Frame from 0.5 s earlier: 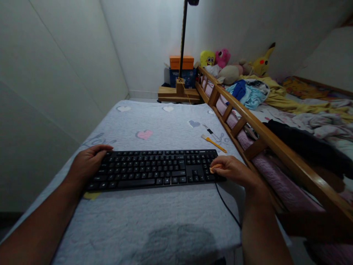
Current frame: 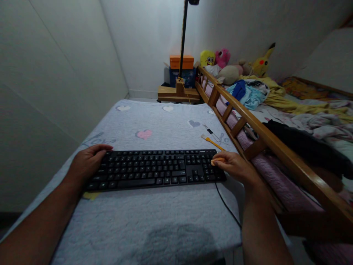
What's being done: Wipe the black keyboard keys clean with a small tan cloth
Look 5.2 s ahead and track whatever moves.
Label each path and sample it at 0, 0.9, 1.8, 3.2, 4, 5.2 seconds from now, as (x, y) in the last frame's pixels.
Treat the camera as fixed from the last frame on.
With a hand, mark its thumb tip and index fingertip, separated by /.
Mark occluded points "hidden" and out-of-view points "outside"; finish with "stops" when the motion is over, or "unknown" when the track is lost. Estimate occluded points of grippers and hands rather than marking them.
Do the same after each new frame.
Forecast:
small tan cloth: (213, 162) (215, 164) (221, 177) (221, 164) (222, 170) (214, 173)
right hand: (214, 163)/(212, 164) (214, 164)/(213, 166) (220, 178)/(220, 181) (220, 164)/(220, 168) (221, 171)/(221, 174) (214, 174)/(213, 176)

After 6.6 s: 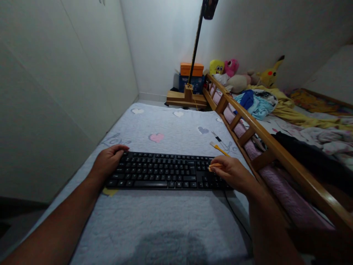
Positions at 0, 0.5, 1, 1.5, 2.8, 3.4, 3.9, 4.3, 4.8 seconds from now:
small tan cloth: (212, 167) (192, 160) (196, 173) (189, 161) (182, 156) (193, 157) (198, 158) (190, 156) (182, 157)
right hand: (212, 168)/(211, 169) (193, 160)/(191, 162) (197, 174)/(195, 177) (189, 161)/(187, 163) (182, 155)/(182, 158) (194, 157)/(192, 159) (199, 158)/(197, 160) (191, 157)/(189, 159) (184, 158)/(181, 160)

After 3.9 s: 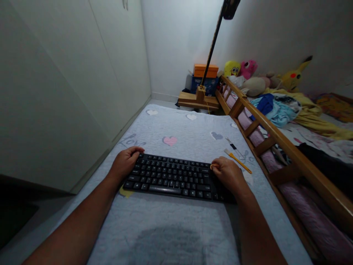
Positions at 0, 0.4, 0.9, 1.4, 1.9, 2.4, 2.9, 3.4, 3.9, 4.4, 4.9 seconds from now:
small tan cloth: (213, 166) (205, 164) (197, 164) (190, 168) (202, 169) (186, 169) (196, 170) (207, 171) (204, 168) (210, 172) (201, 170)
right hand: (214, 166)/(212, 169) (206, 164)/(203, 166) (199, 166)/(196, 167) (190, 168)/(188, 170) (203, 168)/(201, 171) (187, 169)/(186, 172) (198, 170)/(196, 172) (209, 170)/(206, 172) (206, 169)/(203, 171) (211, 172)/(209, 174) (203, 171)/(200, 172)

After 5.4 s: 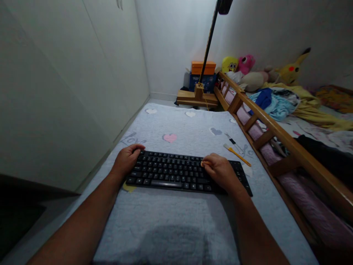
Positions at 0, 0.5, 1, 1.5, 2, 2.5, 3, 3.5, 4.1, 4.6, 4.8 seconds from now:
small tan cloth: (203, 163) (198, 168) (182, 166) (190, 169) (197, 169) (207, 170) (211, 170) (207, 171) (202, 170) (178, 172) (178, 173)
right hand: (205, 164)/(202, 166) (200, 168)/(197, 171) (183, 167)/(181, 169) (191, 168)/(190, 171) (198, 169)/(195, 171) (209, 170)/(206, 173) (213, 170)/(209, 172) (211, 171)/(207, 174) (204, 171)/(201, 174) (179, 173)/(178, 175) (180, 173)/(180, 177)

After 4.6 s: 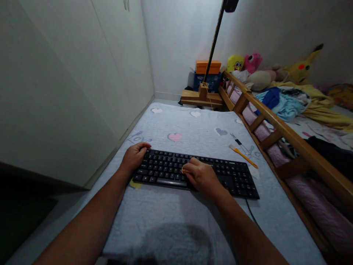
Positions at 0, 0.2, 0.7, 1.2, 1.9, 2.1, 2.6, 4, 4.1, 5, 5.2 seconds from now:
small tan cloth: (183, 171) (183, 172) (198, 173) (187, 173) (204, 174) (210, 175) (207, 174) (213, 174) (214, 176) (181, 177) (185, 178)
right hand: (185, 172)/(183, 174) (185, 172)/(185, 175) (201, 172)/(200, 176) (189, 173)/(188, 176) (207, 174)/(205, 179) (213, 174)/(212, 179) (209, 173)/(208, 178) (216, 174)/(215, 179) (217, 177)/(216, 181) (181, 178)/(182, 181) (187, 177)/(186, 181)

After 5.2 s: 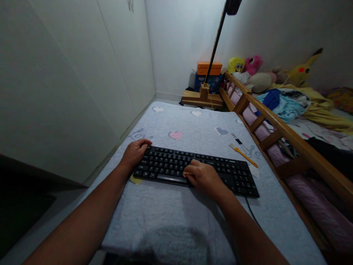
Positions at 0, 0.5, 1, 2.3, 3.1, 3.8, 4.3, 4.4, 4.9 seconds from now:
small tan cloth: (185, 174) (194, 175) (202, 175) (198, 175) (210, 177) (199, 178) (213, 178) (215, 178) (211, 177)
right hand: (187, 174)/(187, 178) (196, 175)/(197, 181) (205, 175)/(206, 181) (200, 175)/(201, 181) (214, 177)/(214, 182) (201, 178)/(201, 183) (217, 179)/(216, 185) (218, 179)/(218, 184) (214, 178)/(213, 183)

